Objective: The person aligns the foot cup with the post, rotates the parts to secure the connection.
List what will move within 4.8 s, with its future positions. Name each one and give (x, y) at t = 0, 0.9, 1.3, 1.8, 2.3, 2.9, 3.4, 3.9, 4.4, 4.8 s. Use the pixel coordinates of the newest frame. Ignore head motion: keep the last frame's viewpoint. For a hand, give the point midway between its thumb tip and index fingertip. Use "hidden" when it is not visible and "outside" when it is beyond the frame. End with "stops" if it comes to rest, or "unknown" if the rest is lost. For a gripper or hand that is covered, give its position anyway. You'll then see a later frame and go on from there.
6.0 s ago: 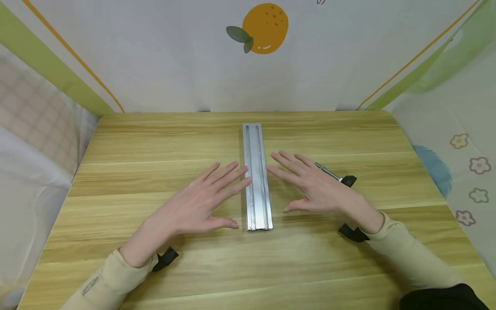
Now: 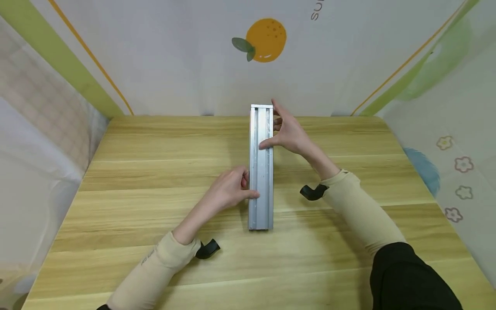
silver aluminum profile post: (261, 167) (263, 167) (266, 166) (268, 161) (273, 154) stops
left hand: (250, 190) (252, 182) (255, 182) (256, 179) (259, 174) (260, 172) (259, 173) (259, 175) (259, 176) (261, 171)
right hand: (262, 121) (264, 121) (269, 118) (274, 111) (281, 108) (283, 116) (282, 125) (284, 128) (285, 129) (290, 129)

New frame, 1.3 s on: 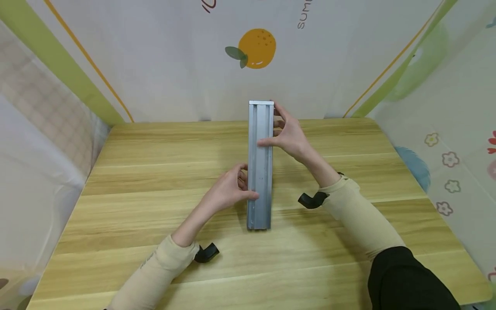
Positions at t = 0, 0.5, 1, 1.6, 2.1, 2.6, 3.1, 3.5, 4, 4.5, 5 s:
silver aluminum profile post: (260, 165) (262, 160) (266, 153) stops
left hand: (250, 181) (251, 178) (254, 173) (255, 172) (254, 172) (254, 175) (253, 175) (256, 170) (263, 154) (266, 142) (269, 134)
right hand: (262, 120) (265, 113) (272, 109) (272, 116) (271, 125) (274, 127) (274, 128) (279, 128) (291, 136) (307, 149) (320, 164)

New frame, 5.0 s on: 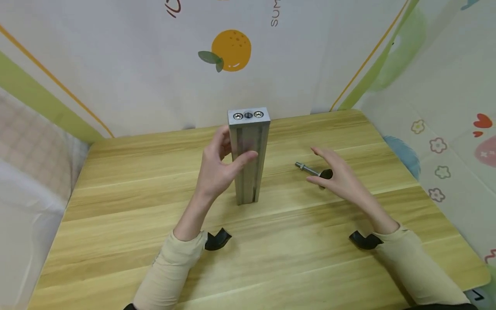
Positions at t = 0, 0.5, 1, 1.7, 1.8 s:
right hand: (307, 163) (312, 172) (314, 178) (313, 171) (313, 167)

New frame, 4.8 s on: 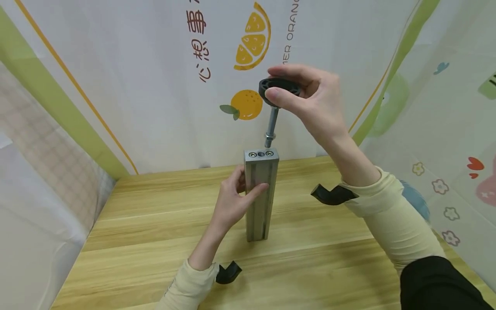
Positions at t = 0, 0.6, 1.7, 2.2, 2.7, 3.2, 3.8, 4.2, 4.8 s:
black foot cup with threaded stem: (277, 104) (266, 113) (267, 117) (261, 116) (260, 117) (263, 115) stops
right hand: (266, 82) (254, 91) (261, 97) (256, 98) (259, 97) (261, 100) (258, 97) (263, 100) (258, 96)

